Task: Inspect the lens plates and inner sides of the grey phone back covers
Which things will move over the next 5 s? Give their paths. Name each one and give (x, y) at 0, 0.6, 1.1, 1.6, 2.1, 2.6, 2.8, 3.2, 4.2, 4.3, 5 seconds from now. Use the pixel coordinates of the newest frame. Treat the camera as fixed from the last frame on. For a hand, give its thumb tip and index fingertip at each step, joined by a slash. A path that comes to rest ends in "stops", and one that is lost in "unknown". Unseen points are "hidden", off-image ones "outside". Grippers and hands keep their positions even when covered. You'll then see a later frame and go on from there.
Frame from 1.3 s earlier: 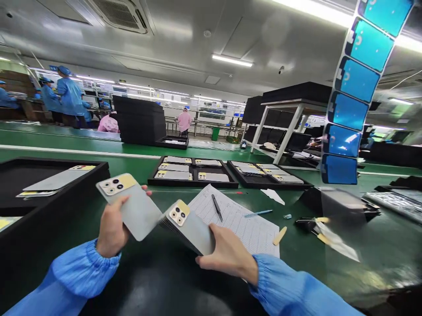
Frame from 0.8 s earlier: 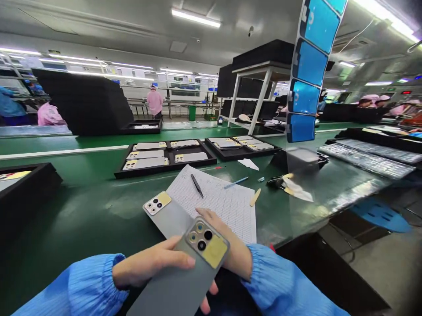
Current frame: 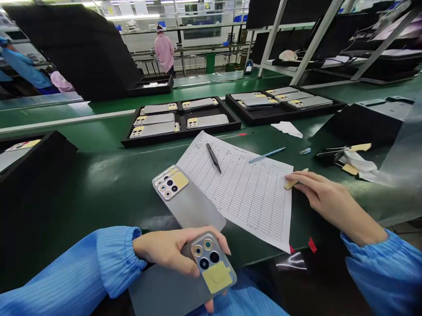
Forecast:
flat wooden pointed stick: (296, 179) (308, 195) (291, 242) (255, 252) (252, 251) (248, 251) (248, 252) (250, 253) stops
left hand: (208, 280)/(229, 256) (218, 258)/(233, 266) (217, 245)/(229, 260) (217, 246)/(209, 265) (217, 248)/(206, 264) stops
right hand: (298, 184)/(286, 178) (303, 194)/(299, 196) (256, 228)/(258, 232) (231, 245)/(234, 246) (228, 249)/(230, 246) (227, 249)/(229, 247) (227, 249)/(228, 247) (227, 250)/(229, 250) (225, 252)/(231, 253) stops

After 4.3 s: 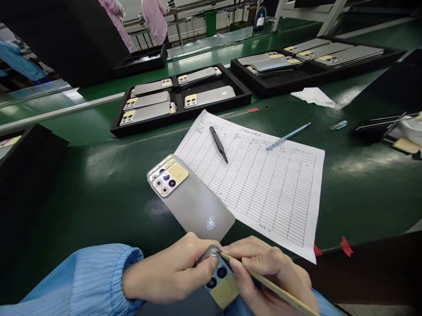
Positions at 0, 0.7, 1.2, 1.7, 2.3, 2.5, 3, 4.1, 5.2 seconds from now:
grey phone back cover: (194, 298) (195, 299) (196, 299) (198, 302) (198, 302) (198, 302) (198, 303) (200, 304) (202, 305)
flat wooden pointed stick: (269, 284) (269, 286) (271, 285) (278, 288) (276, 289) (275, 289) (277, 290) stops
left hand: (226, 260)/(212, 279) (225, 261)/(211, 279) (224, 261)/(210, 279) (221, 265)/(206, 280) (219, 268)/(204, 278) (219, 268)/(205, 278) (220, 270)/(204, 282) (217, 272)/(204, 283) (222, 273)/(205, 284)

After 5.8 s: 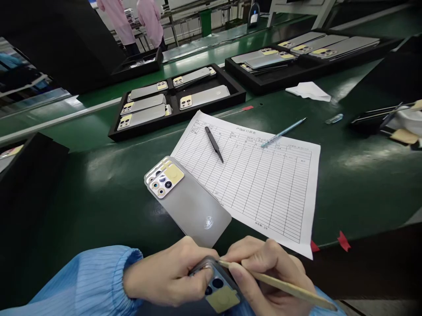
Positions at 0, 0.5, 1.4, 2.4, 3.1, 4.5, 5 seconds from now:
grey phone back cover: (199, 304) (199, 303) (198, 303) outside outside (216, 310) outside
flat wooden pointed stick: (277, 284) (272, 285) (270, 286) outside hidden outside (293, 252)
left hand: (215, 275)/(200, 283) (214, 274)/(199, 281) (212, 276)/(199, 283) outside outside outside outside
right hand: (233, 262)/(242, 277) (230, 264)/(239, 281) (229, 264)/(240, 284) outside unknown

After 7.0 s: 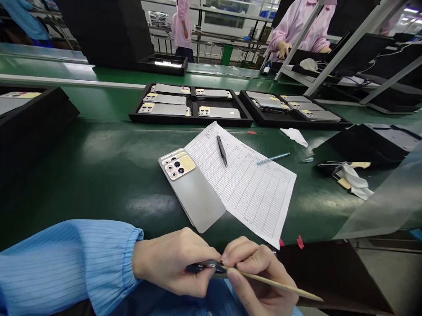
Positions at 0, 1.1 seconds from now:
left hand: (208, 273)/(216, 285) (205, 270)/(202, 280)

